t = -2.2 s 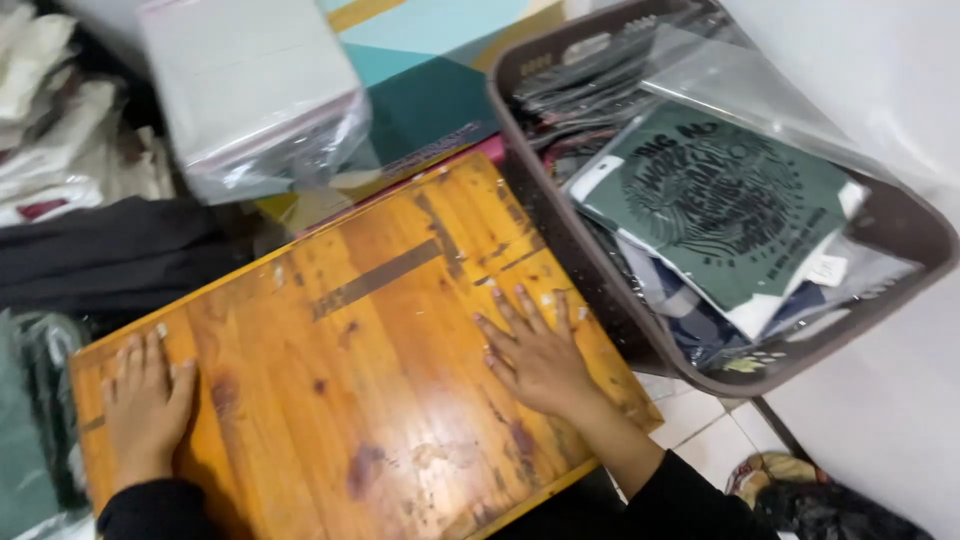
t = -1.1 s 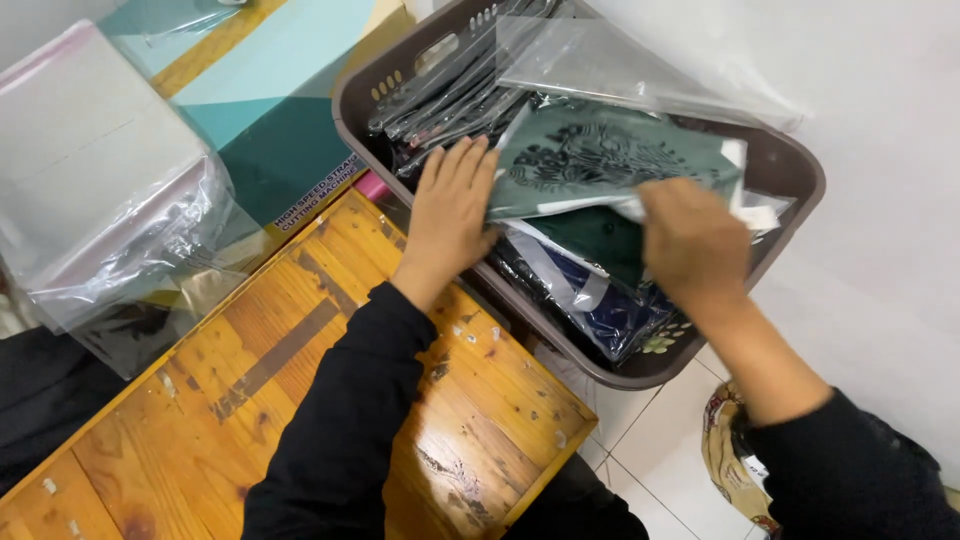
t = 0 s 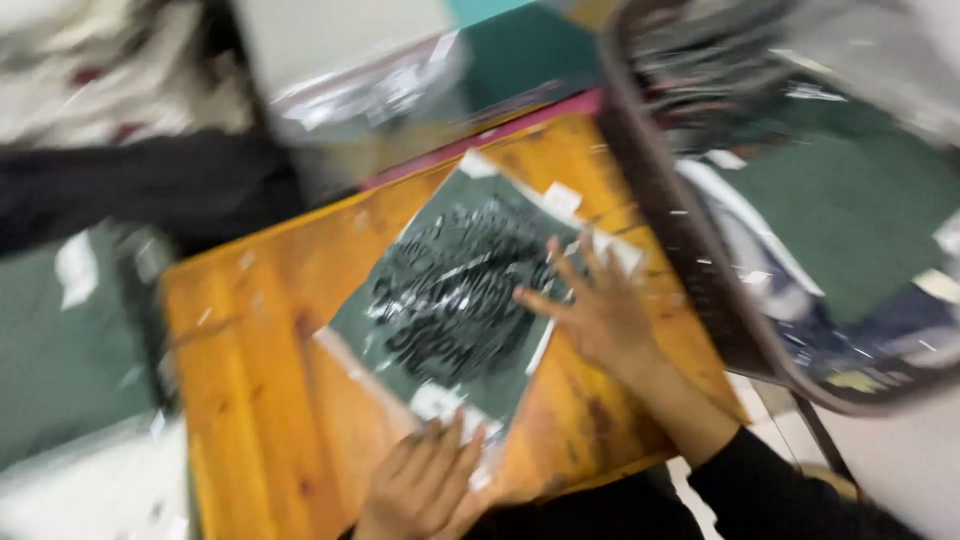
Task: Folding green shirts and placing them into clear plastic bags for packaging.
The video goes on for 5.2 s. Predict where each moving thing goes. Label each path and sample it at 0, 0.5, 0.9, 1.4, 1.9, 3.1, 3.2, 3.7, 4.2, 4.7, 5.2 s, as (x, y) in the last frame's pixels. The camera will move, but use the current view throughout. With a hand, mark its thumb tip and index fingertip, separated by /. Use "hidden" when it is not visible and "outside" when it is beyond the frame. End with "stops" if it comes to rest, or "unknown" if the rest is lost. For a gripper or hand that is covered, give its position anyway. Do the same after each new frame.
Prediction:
folded green buttoned shirt: (465, 297) (380, 303) (368, 302) (374, 310) (359, 327) (252, 531) (232, 537) (450, 421) (484, 387) (343, 475) (343, 475)
frosted bag with black print: (465, 297) (415, 292) (416, 287) (425, 295) (426, 305) (381, 452) (382, 442) (333, 440) (176, 463) (341, 417) (439, 404)
left hand: (482, 498)/(479, 431) (340, 422)/(332, 396) (366, 435)/(362, 427) (409, 460)/(408, 457) (432, 466)/(428, 471) (145, 514)/(205, 420) (201, 492)/(228, 427) (181, 505)/(148, 485) outside (405, 517)/(405, 480) (333, 450)/(345, 423)
right hand: (558, 310)/(518, 292) (484, 441)/(480, 411) (521, 386)/(527, 383) (527, 397)/(507, 396) (553, 434)/(541, 432) (516, 488)/(481, 499) (528, 488)/(477, 478) (639, 437)/(585, 384) (657, 367)/(623, 351) (453, 407)/(439, 396) (540, 354)/(519, 331)

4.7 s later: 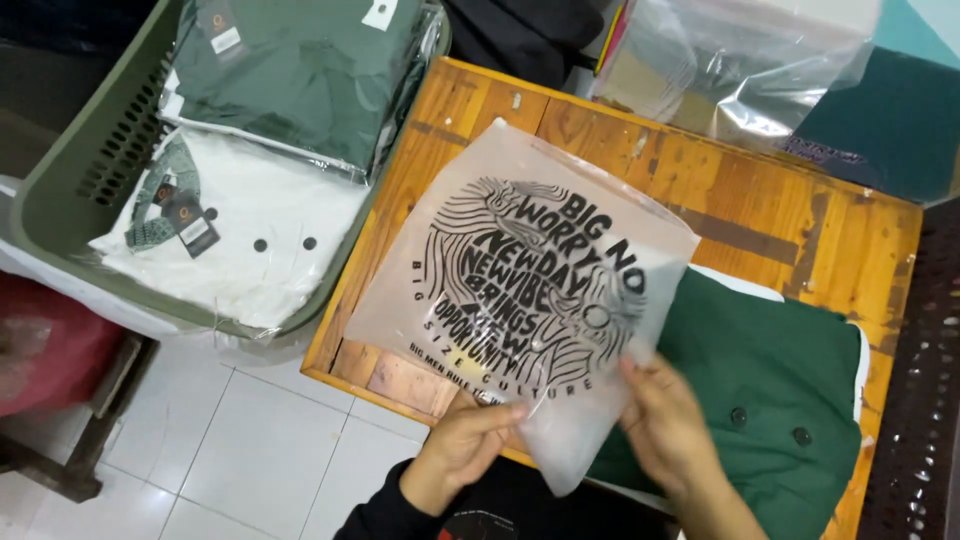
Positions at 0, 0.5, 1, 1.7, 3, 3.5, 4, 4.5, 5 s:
frosted bag with black print: (528, 293) (615, 350) (630, 377) (639, 357) (619, 418) (402, 433) (289, 412) (124, 346) (87, 308)
large white plastic bag: (135, 312) (135, 312) (135, 312) (135, 312) (135, 312) (135, 312) (135, 312) (117, 324) (82, 336)
left hand: (526, 410)/(535, 381) (503, 313)/(515, 297) (508, 313)/(524, 327) (509, 322)/(484, 245) (493, 389)/(494, 352) (247, 418)/(230, 449) (184, 431)/(156, 421) (155, 318)/(151, 337) (131, 363)/(134, 372)
right hand: (623, 362)/(607, 341) (728, 382)/(713, 347) (734, 395)/(722, 380) (762, 387)/(764, 359) (727, 453)/(720, 420) (545, 406)/(542, 421) (380, 414)/(350, 275) (214, 342)/(170, 343) (156, 338)/(121, 336)

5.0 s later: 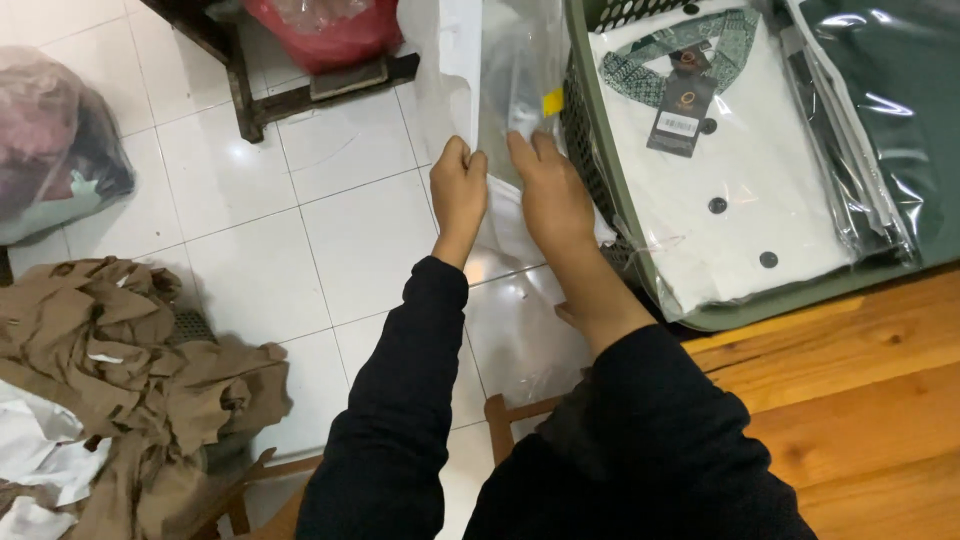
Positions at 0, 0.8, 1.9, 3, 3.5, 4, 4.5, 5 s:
large white plastic bag: (480, 105) (496, 80) (588, 239) stops
left hand: (479, 163)/(474, 173) (526, 127)/(529, 105) (737, 519)/(762, 482) outside outside outside outside outside
right hand: (534, 176)/(514, 145) (547, 216)/(547, 205) outside outside outside outside outside outside

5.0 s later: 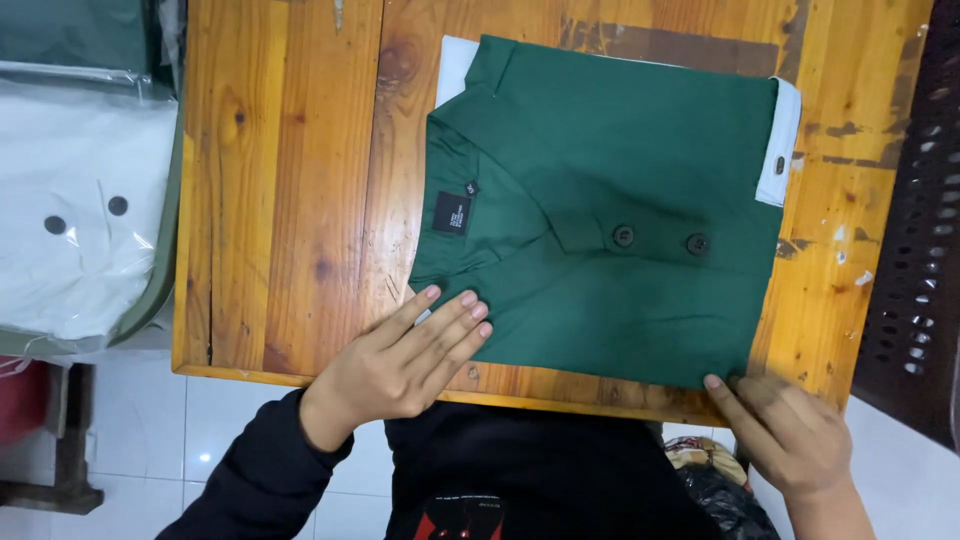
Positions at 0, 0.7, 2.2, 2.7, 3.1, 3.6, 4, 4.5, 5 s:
clear plastic bag: hidden hidden hidden outside outside outside (538, 63) (595, 144) (556, 171)
left hand: (473, 354)/(490, 322) (517, 125)/(481, 129) outside outside outside outside/(355, 17) outside (509, 121)/(467, 37) (398, 72)/outside
right hand: (746, 398)/(715, 375) (767, 170)/(807, 100) outside outside outside (698, 112)/(684, 137) (480, 309)/(468, 313) (478, 350)/(467, 346) (693, 90)/(725, 55)

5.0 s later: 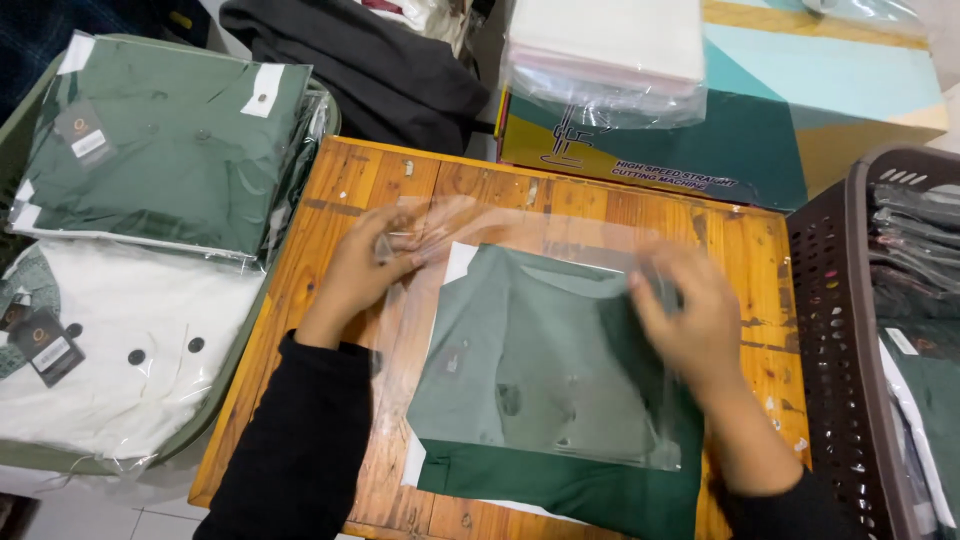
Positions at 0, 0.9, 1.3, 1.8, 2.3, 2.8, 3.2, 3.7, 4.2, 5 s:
clear plastic bag: (533, 337) (508, 306) (504, 308) (501, 317) (503, 324) (508, 326) (520, 326) (522, 288) (422, 276) (382, 302)
left hand: (424, 265)/(410, 209) (375, 235)/(339, 181) (374, 237)/(339, 183) (380, 240)/(346, 182) (373, 232)/(346, 185) (375, 230)/(344, 185) (379, 232)/(348, 188) (380, 264)/(345, 178) (274, 231)/(216, 148) (508, 340)/(500, 281)
right hand: (619, 292)/(636, 272) (663, 260)/(666, 257) (657, 262)/(658, 256) (632, 284)/(647, 237) (626, 282)/(647, 229) (624, 289)/(656, 232) (627, 282)/(653, 236) (638, 265)/(651, 232) (574, 366)/(554, 361) (530, 372)/(501, 350)

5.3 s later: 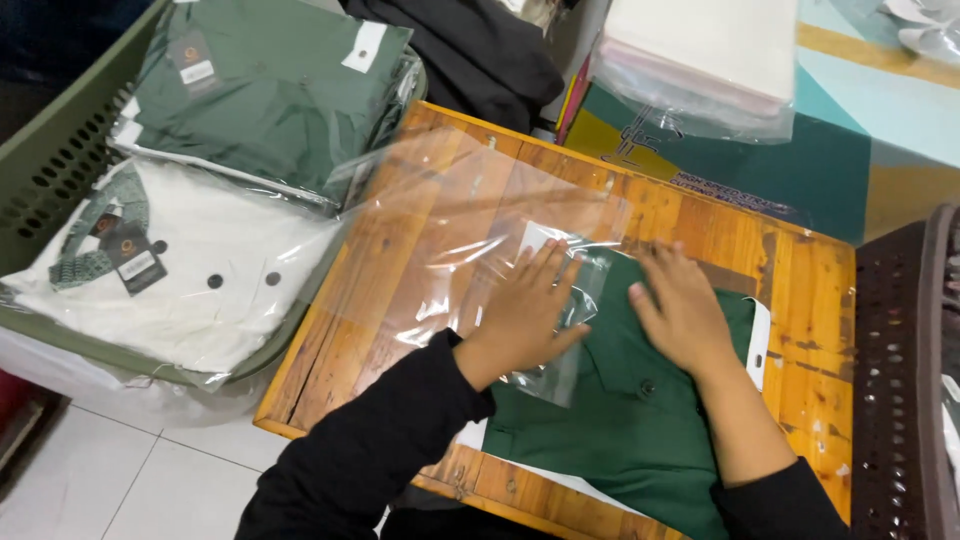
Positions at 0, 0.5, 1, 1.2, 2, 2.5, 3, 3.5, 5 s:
folded green buttoned shirt: (622, 390) (696, 463) (679, 457) (663, 441) (666, 406) (674, 404) (674, 389) (671, 387) (642, 375)
clear plastic bag: (480, 255) (466, 234) (471, 237) (469, 232) (482, 249) (495, 259) (506, 262) (509, 256) (552, 260)
left hand: (595, 337)/(576, 263) (559, 317)/(578, 284) (568, 331)/(594, 300) (569, 332)/(595, 298) (571, 396)/(601, 323) (519, 413)/(515, 390) (521, 401)/(518, 397) (510, 410)/(510, 397) (488, 396)/(490, 398)
right hand: (638, 285)/(643, 252) (717, 410)/(732, 364) (697, 361)/(696, 356) (682, 333)/(686, 325) (697, 297)/(706, 291) (544, 470)/(566, 420) (550, 431)/(541, 400) (546, 415)/(533, 391) (524, 417)/(513, 395)

